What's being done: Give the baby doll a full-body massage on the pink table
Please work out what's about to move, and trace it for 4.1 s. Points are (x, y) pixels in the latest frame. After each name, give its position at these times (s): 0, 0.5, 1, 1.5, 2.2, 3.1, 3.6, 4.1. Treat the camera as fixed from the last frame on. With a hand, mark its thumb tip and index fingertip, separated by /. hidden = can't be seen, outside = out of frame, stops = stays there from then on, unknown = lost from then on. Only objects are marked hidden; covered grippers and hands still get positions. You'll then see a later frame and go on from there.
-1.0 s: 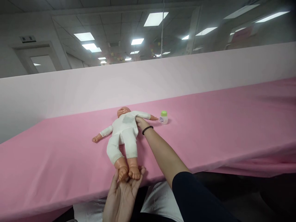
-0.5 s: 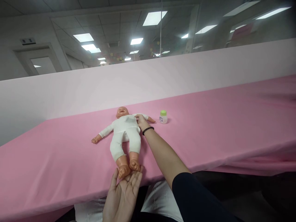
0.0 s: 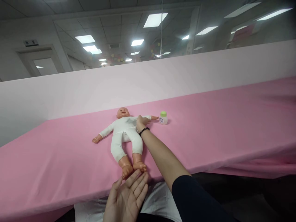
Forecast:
left hand: (124, 177)/(141, 169) (117, 190)/(124, 165) (135, 185)/(125, 164) (114, 106)/(112, 106) unknown

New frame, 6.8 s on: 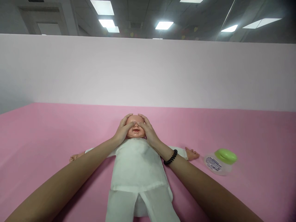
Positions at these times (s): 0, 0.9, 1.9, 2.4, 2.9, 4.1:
left hand: (134, 122)/(133, 115) (138, 138)/(134, 116) (136, 136)/(134, 116) stops
right hand: (138, 122)/(138, 115) (139, 138)/(141, 113) stops

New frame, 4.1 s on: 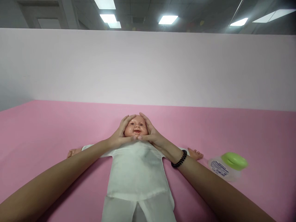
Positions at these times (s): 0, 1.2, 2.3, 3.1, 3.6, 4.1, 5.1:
small clear bottle with green cap: (228, 166) (228, 166) (228, 166) (184, 202) (180, 195) (190, 196) (213, 199)
left hand: (136, 138)/(134, 116) (133, 136)/(134, 116) (110, 161)/(110, 149) unknown
right hand: (139, 138)/(141, 113) (139, 136)/(140, 113) (178, 153)/(178, 147) (184, 178)/(169, 164) (179, 170)/(170, 150) (184, 169)/(183, 150) (139, 196)/(131, 174)

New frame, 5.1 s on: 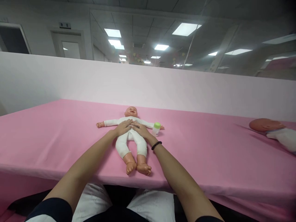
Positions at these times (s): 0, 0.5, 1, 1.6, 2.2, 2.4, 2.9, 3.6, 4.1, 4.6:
left hand: (132, 127)/(134, 122) (128, 123)/(127, 122) (131, 127)/(133, 123) (130, 126)/(132, 127) (128, 125)/(128, 126) (130, 126)/(132, 127) (128, 125)/(129, 124) (130, 127)/(128, 121) (131, 127)/(133, 128) (129, 126)/(127, 121)
right hand: (131, 126)/(129, 123) (133, 126)/(137, 121) (132, 127)/(130, 122) (134, 126)/(130, 125) (134, 125)/(134, 125) (133, 126)/(129, 126) (133, 126)/(136, 123) (132, 126)/(135, 121) (133, 126)/(131, 128) (133, 126)/(136, 121)

